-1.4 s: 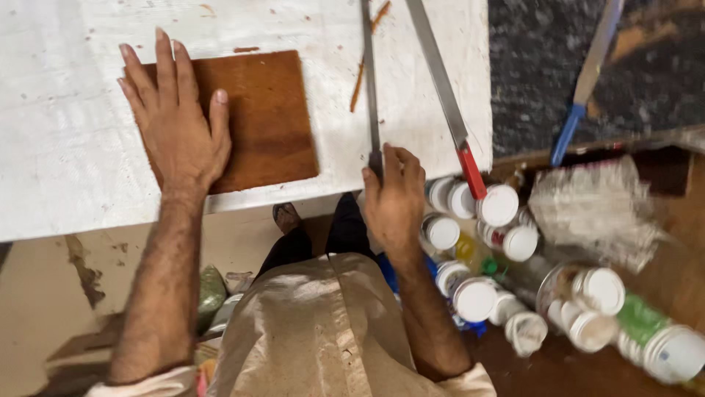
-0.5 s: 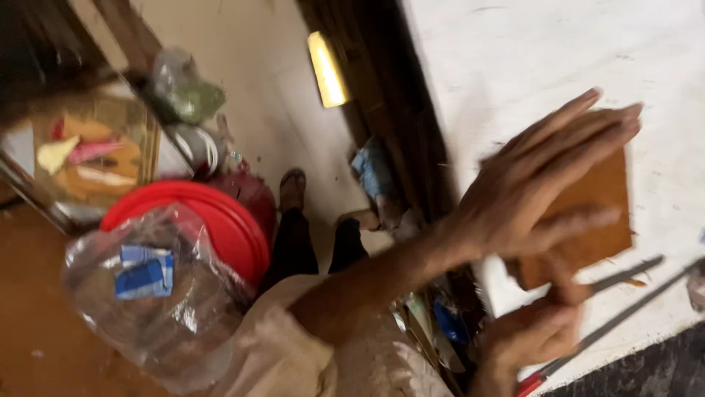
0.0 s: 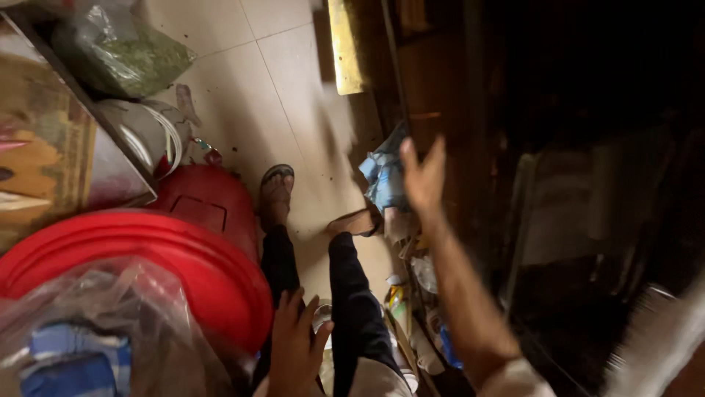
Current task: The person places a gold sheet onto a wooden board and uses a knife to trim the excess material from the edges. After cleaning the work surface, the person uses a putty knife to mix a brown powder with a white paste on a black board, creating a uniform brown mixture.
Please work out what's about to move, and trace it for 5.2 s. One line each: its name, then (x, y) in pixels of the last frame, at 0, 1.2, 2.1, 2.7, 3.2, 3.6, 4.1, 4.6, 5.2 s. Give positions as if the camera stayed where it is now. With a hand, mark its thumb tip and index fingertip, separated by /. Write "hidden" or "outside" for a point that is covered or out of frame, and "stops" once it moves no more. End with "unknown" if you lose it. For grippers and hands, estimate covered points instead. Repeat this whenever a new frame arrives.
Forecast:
square gold cake board: (347, 46) (468, 376) outside outside outside outside outside outside outside
blue-handled spatula: (631, 359) (631, 359) outside outside outside outside outside stops
left hand: (330, 319)/(315, 296) (373, 341)/(389, 310) outside outside outside outside unknown
right hand: (405, 143)/(436, 127) outside outside outside outside outside outside outside outside

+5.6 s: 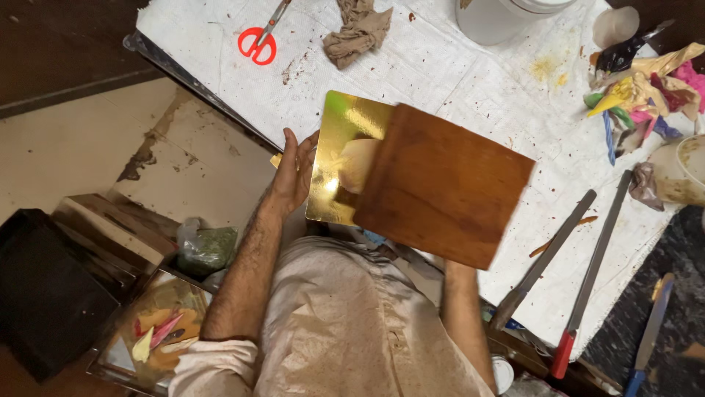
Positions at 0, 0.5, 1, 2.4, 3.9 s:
brown rectangular cake slab: (444, 185) (379, 159) (410, 149) (634, 242) (634, 242)
square gold cake board: (350, 160) (371, 162) (378, 167) (462, 192) (462, 192)
long knife with dark handle: (543, 260) (543, 260) (543, 260) (543, 260) (555, 280)
left hand: (285, 131)/(324, 133) (291, 131)/(322, 133) (318, 139)/(333, 150) (385, 247)/(403, 251) (458, 157)/(438, 113)
right hand: (494, 199)/(470, 169) (455, 178)/(433, 173) (451, 203)/(458, 186) (508, 241)/(518, 222) (511, 329)/(543, 325)

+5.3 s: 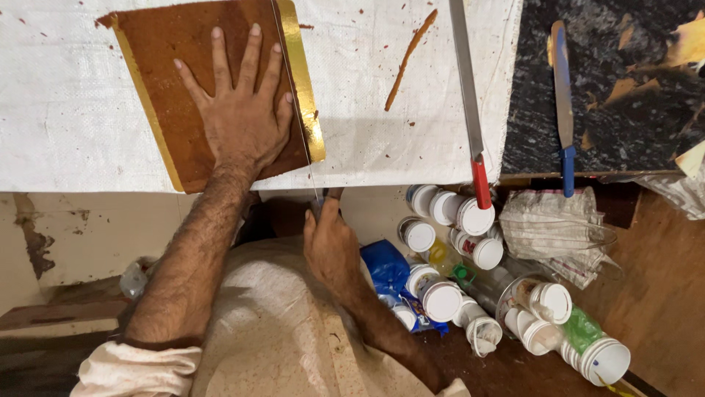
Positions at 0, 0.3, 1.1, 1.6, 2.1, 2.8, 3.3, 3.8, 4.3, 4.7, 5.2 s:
brown rectangular cake slab: (209, 94) (210, 96) (211, 93) (225, 99) (224, 91) (210, 97) (242, 94) (239, 93) (193, 89) (202, 98) (201, 96)
square gold cake board: (217, 94) (217, 94) (217, 94) (217, 94) (217, 94) (217, 94) (245, 98) (233, 102) (202, 95) stops
long knife with dark handle: (300, 116) (295, 114) (301, 153) (299, 129) (290, 88) (309, 120) (347, 106) (368, 105) (357, 113) (301, 89) (309, 115)
long wide cake strip: hidden hidden (316, 84) (373, 60) stops
left hand: (289, 93)/(276, 44) (288, 91)/(277, 44) (286, 93)/(269, 45) (275, 53)/(260, 6) (280, 50)/(265, 3) (112, 114)/(86, 104) (158, 144)/(184, 157) (182, 136)/(201, 124) (271, 183)/(285, 173) (290, 56)/(268, 5) (285, 59)/(262, 5)
right hand: (306, 204)/(329, 184) (303, 194)/(320, 184) (309, 222)/(324, 219) (311, 205)/(327, 191) (311, 191)/(326, 182) (324, 197)/(336, 190) (345, 184)/(352, 186) (358, 190)/(363, 195) (355, 204)/(364, 198) (319, 195)/(335, 189) (325, 197)/(339, 190)

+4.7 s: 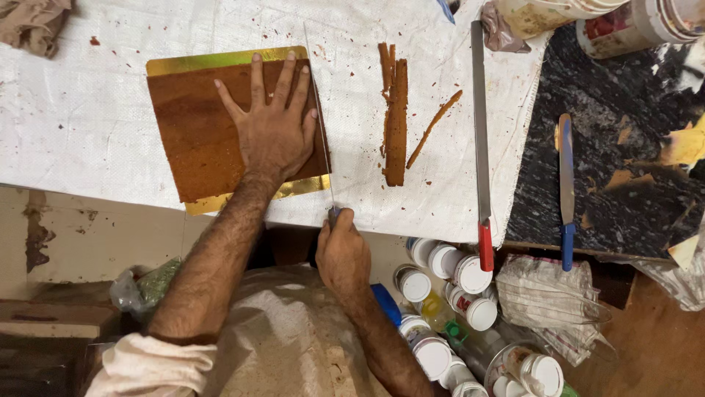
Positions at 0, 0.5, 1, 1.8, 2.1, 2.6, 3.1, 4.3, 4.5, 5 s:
brown rectangular cake slab: (237, 130) (236, 129) (231, 131) (240, 131) (254, 121) (252, 136) (243, 129) (254, 118) (253, 114) (250, 112)
square gold cake board: (239, 130) (239, 130) (239, 130) (239, 130) (251, 125) (248, 134) (227, 136) (247, 120) (246, 114) (241, 112)
long knife with dark handle: (322, 132) (325, 155) (312, 128) (313, 167) (386, 140) (387, 130) (387, 130) (245, 158) (223, 135) (166, 184)
shorter cake strip: hidden hidden hidden (317, 122) (391, 95) (381, 99) stops
left hand: (318, 106)/(307, 65) (313, 108)/(302, 64) (313, 108)/(302, 69) (311, 110)/(295, 70) (268, 127)/(237, 77) (271, 138)/(237, 85) (152, 182)/(132, 164) (145, 136)/(148, 78) (146, 134)/(149, 79) (140, 129)/(144, 70)
right hand: (325, 226)/(341, 223) (331, 229)/(344, 224) (327, 212)/(339, 201) (330, 252)/(342, 248) (379, 213)/(393, 203) (288, 144)/(314, 92) (250, 136)/(270, 84) (267, 244)/(268, 231) (249, 241)/(250, 224) (208, 259)/(219, 238)

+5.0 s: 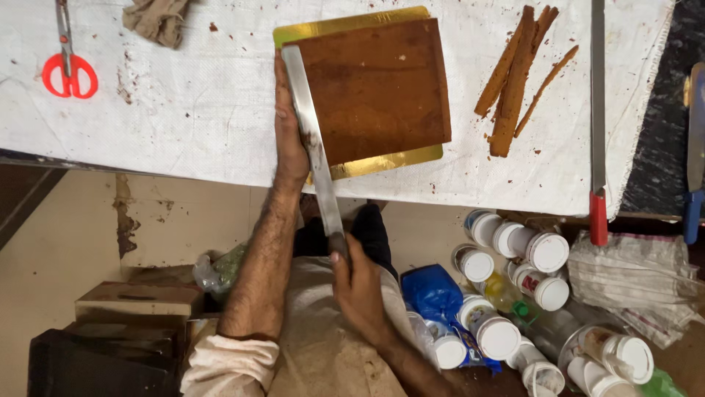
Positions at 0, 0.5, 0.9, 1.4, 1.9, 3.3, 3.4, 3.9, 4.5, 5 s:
brown rectangular cake slab: (369, 93) (365, 102) (385, 101) (375, 83) (373, 87) (355, 102) (355, 98) (361, 109) (342, 88) (342, 93)
square gold cake board: (361, 93) (359, 104) (382, 104) (376, 85) (376, 89) (357, 103) stops
long knife with dark handle: (316, 160) (493, 129) (493, 133) (518, 105) (518, 105) (418, 144) (421, 119) (488, 136) (428, 125) (436, 123)
left hand: (279, 109)/(276, 52) (279, 107)/(250, 118) (321, 79)/(280, 73) (324, 60)/(294, 46) (309, 87)/(283, 128) (399, 96)/(388, 46) (396, 97)/(389, 48) (405, 102)/(398, 52) (414, 102)/(417, 61) (414, 106)/(419, 67)
right hand: (332, 237)/(338, 217) (469, 201)/(483, 192) (463, 188)/(467, 175) (421, 147)/(426, 143) (441, 123)/(448, 109) (395, 225)/(411, 194) (395, 220)/(413, 191) (423, 211)/(444, 200) (395, 212)/(410, 206) (400, 212)/(418, 202)

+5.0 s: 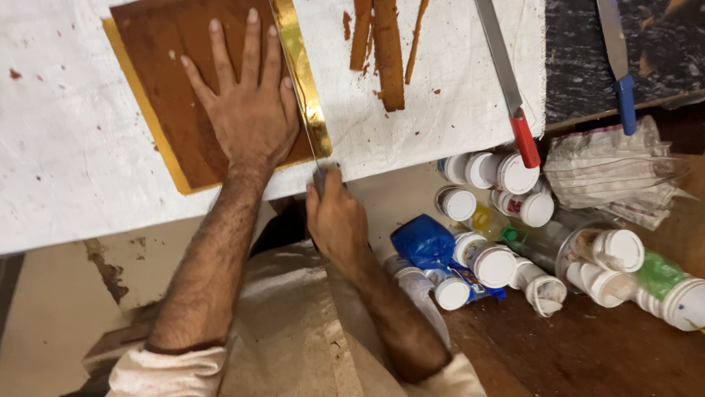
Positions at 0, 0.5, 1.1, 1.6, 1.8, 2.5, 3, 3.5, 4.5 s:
brown rectangular cake slab: (209, 88) (210, 92) (226, 91) (231, 88) (238, 94) (254, 76) (322, 162) (165, 125) (182, 120)
square gold cake board: (218, 90) (218, 90) (218, 90) (229, 96) (236, 100) (240, 84) (300, 182) (161, 136) (180, 124)
long knife with dark handle: (297, 94) (312, 120) (384, 32) (383, 48) stops
left hand: (284, 78)/(268, 33) (290, 73)/(273, 31) (165, 150)/(116, 132) (163, 136)/(121, 144) (176, 131)/(135, 144) (164, 94)/(184, 115) (210, 268)/(221, 237) (98, 176)/(124, 157) (135, 167)/(47, 124)
right hand: (309, 196)/(326, 179) (322, 206)/(338, 196) (366, 150)/(389, 127) (321, 158)/(325, 147) (320, 157)/(323, 153) (351, 102)/(354, 86) (205, 221)/(191, 94) (260, 10)/outside (269, 125)/(280, 71)

